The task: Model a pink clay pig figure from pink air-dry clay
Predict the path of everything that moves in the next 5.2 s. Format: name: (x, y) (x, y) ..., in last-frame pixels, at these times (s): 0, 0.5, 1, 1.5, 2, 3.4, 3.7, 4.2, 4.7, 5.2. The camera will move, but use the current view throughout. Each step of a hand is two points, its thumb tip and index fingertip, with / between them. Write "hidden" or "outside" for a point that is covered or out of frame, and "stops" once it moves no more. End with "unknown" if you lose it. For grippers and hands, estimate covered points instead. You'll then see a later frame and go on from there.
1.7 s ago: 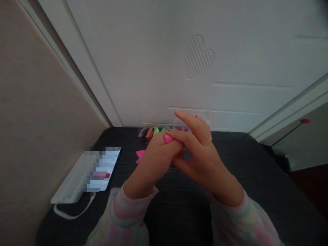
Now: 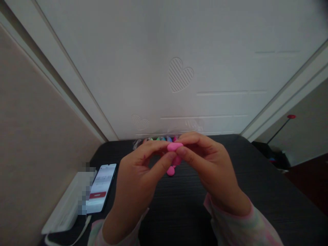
pink clay lump: (175, 150) (173, 147) (173, 142) (173, 149) (177, 162) (177, 189) (177, 184) (177, 185) (176, 184) (177, 188)
left hand: (175, 152)/(177, 145) (176, 151)/(176, 143) (177, 152)/(175, 139) (172, 149)/(174, 143) (185, 179)/(179, 151) (178, 188)/(179, 188) (181, 193)/(179, 183) (180, 192)/(177, 189) (179, 189)/(179, 190) (179, 188)/(177, 185)
right hand: (175, 151)/(173, 147) (174, 149)/(173, 139) (176, 143)/(174, 141) (179, 146)/(170, 142) (183, 161)/(174, 153) (178, 188)/(179, 192) (179, 188)/(177, 184) (178, 188)/(177, 187) (179, 189)/(175, 183) (180, 189)/(174, 183)

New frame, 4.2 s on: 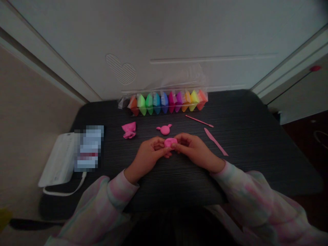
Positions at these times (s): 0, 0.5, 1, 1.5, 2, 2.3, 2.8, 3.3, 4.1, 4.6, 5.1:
left hand: (173, 149)/(170, 147) (172, 146)/(172, 147) (172, 145)/(170, 143) (169, 144)/(164, 138) (156, 133)/(154, 129) (155, 132)/(155, 131) (153, 132)/(153, 132) (155, 133)/(156, 134) (167, 141)/(166, 141) (171, 147)/(171, 148) (169, 146)/(169, 145)
right hand: (171, 146)/(170, 144) (172, 147)/(168, 141) (173, 146)/(167, 141) (169, 153)/(168, 135) (167, 148)/(175, 139) (164, 148)/(174, 140) (171, 149)/(173, 138) (167, 148)/(173, 140) (165, 154)/(164, 137) (164, 157)/(164, 142) (164, 157)/(167, 141)

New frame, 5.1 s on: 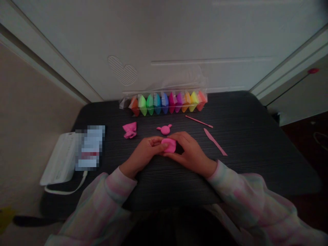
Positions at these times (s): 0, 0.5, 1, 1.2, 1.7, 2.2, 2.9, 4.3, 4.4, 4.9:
pink clay lump: (169, 146) (169, 144) (166, 153) (164, 150) (154, 148) (149, 144) (148, 144) hidden hidden (146, 144)
thin pink sculpting stick: (199, 122) (199, 122) (199, 122) (199, 122) (199, 122) (199, 122) (198, 121) (196, 118) (196, 118) (209, 119)
left hand: (169, 145)/(169, 145) (166, 143)/(165, 142) (162, 135)/(175, 142) (157, 131)/(173, 137) (155, 130)/(158, 139) (149, 129)/(156, 126) (150, 128)/(157, 135) (149, 125)/(146, 142) (148, 125)/(145, 142) (152, 130)/(150, 144)
right hand: (165, 157)/(167, 140) (166, 156)/(167, 139) (163, 158)/(164, 151) (161, 155)/(161, 149) (161, 160)/(157, 151) (163, 157)/(159, 150) (199, 121)/(198, 121) (198, 120)/(192, 118) (198, 119)/(192, 117) (209, 120)/(210, 114)

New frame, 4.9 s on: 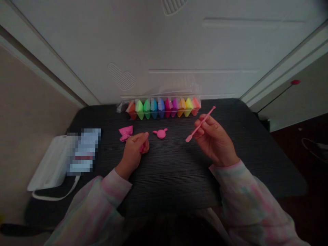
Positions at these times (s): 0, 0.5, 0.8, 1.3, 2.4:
thin pink sculpting stick: (201, 124) (202, 126) (201, 127) (206, 127) (197, 129)
left hand: (148, 134)/(146, 147) (152, 134)/(153, 137) (153, 135)/(152, 140) stops
right hand: (202, 124)/(202, 119) (202, 127)/(203, 122) (202, 130)/(202, 124) (203, 131)/(203, 127) (190, 132)/(194, 135)

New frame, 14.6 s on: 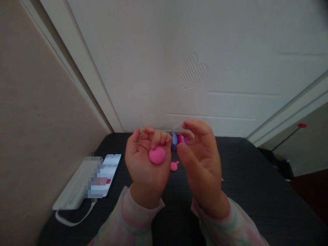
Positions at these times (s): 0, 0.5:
pink clay lump: (157, 155) (164, 148)
left hand: (139, 129)/(151, 135) (148, 128)/(151, 119)
right hand: (181, 147)/(183, 125) (159, 161)/(161, 139)

